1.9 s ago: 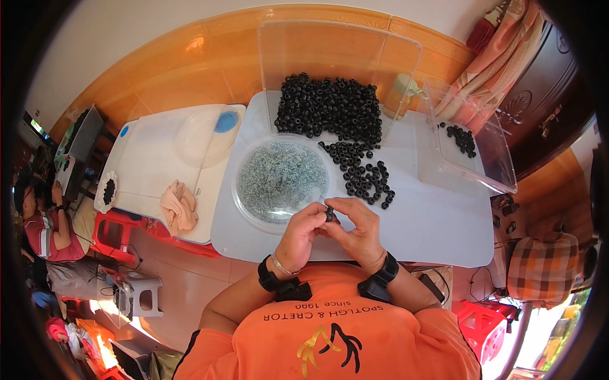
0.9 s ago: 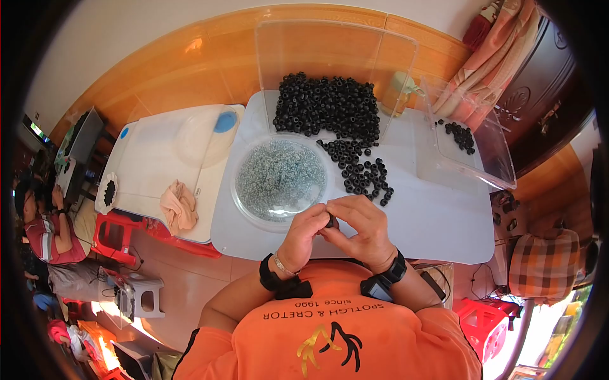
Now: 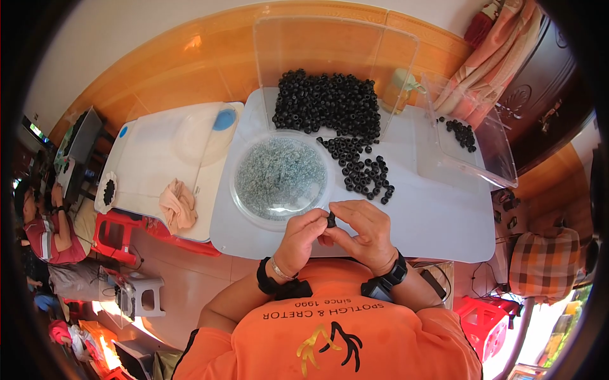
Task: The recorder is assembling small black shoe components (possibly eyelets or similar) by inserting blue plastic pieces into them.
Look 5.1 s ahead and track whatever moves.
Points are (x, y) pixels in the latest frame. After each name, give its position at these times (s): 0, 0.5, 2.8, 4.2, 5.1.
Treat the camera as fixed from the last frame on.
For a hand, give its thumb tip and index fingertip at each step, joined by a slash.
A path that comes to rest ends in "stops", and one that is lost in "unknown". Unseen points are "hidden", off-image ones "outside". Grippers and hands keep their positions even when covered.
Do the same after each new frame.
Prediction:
right hand: (328, 230)/(334, 208) (327, 230)/(332, 205) (328, 230)/(333, 208) (338, 216)/(333, 203) (340, 215)/(333, 207)

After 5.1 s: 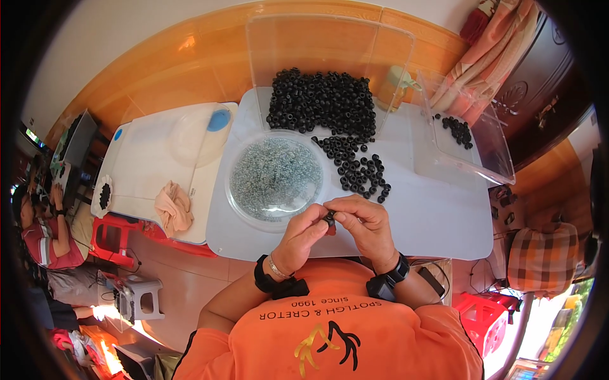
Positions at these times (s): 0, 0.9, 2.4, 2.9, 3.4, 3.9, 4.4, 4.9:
left hand: (325, 223)/(334, 220) (319, 218)/(331, 220) (323, 214)/(339, 212) (324, 209)/(336, 214) (326, 211)/(345, 220) (324, 214)/(338, 226) (326, 213)/(344, 218) (318, 212)/(336, 217)
right hand: (337, 215)/(329, 207) (328, 227)/(327, 206) (329, 226)/(330, 208) (329, 222)/(331, 202) (336, 218)/(340, 200) (331, 224)/(335, 206) (329, 223)/(332, 202) (323, 221)/(326, 203)

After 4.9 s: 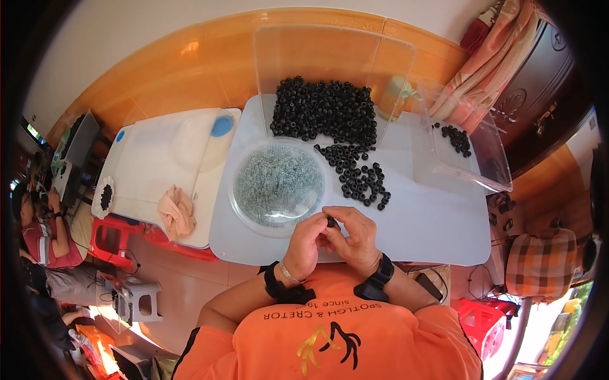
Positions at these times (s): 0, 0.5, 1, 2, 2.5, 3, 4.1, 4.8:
small black round plastic component: hidden hidden hidden hidden hidden hidden (307, 204) (291, 218)
left hand: (320, 219)/(337, 223) (320, 215)/(335, 217) (318, 208)/(331, 213) (316, 211)/(331, 213) (307, 208)/(323, 218) (269, 187)/(285, 195) (299, 201)/(313, 200) (284, 215)/(296, 215)
right hand: (325, 227)/(328, 210) (324, 227)/(326, 207) (324, 223)/(328, 202) (321, 227)/(319, 202) (367, 189)/(373, 168) (376, 168)/(373, 163) (303, 215)/(303, 198) (292, 225)/(292, 212)

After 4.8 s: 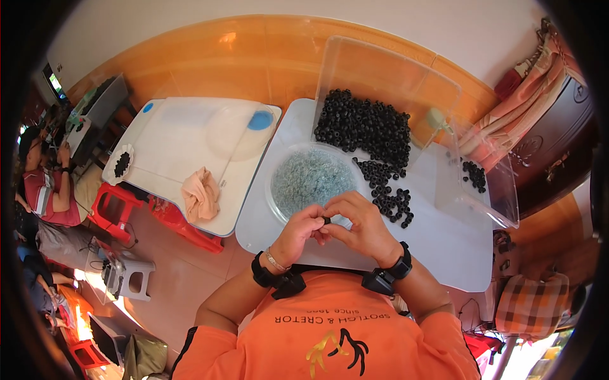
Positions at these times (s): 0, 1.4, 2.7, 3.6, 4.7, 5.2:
small black round plastic component: (326, 220) (331, 211) (332, 221) (322, 216) (351, 217) (343, 218)
left hand: (319, 217)/(329, 219) (327, 211)/(333, 212) (330, 221)/(334, 222) (316, 215)/(325, 216) (346, 215)/(354, 217) (336, 217)/(347, 218)
right hand: (328, 227)/(330, 215) (348, 202)/(347, 197) (337, 226)/(336, 222) (394, 198)/(391, 193) (362, 212)/(353, 206) (358, 214)/(352, 205)

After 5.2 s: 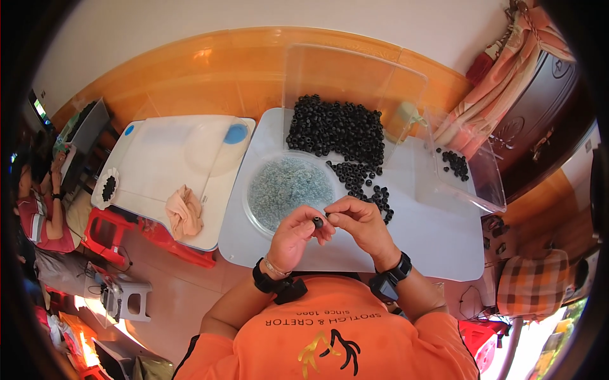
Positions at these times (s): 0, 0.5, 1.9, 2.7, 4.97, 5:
small black plastic ring: (328, 215) (324, 211) (325, 220) (330, 223) (323, 226) (323, 226)
right hand: (333, 217)/(326, 209) (330, 210)/(321, 204) (328, 227)/(325, 215) (325, 231)/(325, 213) (320, 234)/(322, 216) (320, 234)/(322, 216)

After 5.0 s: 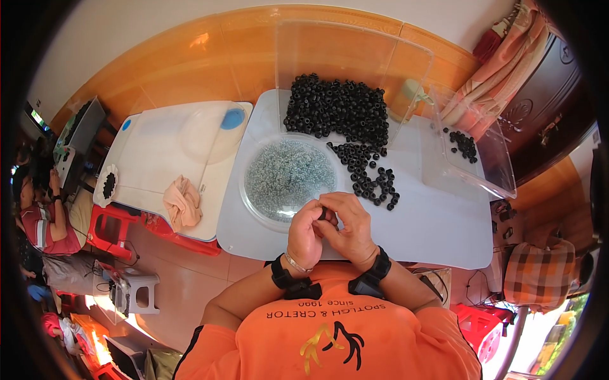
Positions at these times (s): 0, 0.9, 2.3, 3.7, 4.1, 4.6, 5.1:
small black round plastic component: hidden hidden hidden (299, 202) (262, 204) (281, 203) (313, 203)
left hand: (316, 210)/(326, 213) (321, 209)/(335, 222) (303, 198)/(316, 205) (293, 203)/(302, 204) (255, 205)/(264, 203) (274, 205)/(283, 204) (306, 204)/(315, 204)
right hand: (321, 221)/(323, 202) (330, 221)/(332, 208) (446, 136)/(449, 127) (318, 206)/(314, 195) (315, 202)/(312, 200) (317, 188)/(310, 181) (316, 200)/(310, 194)

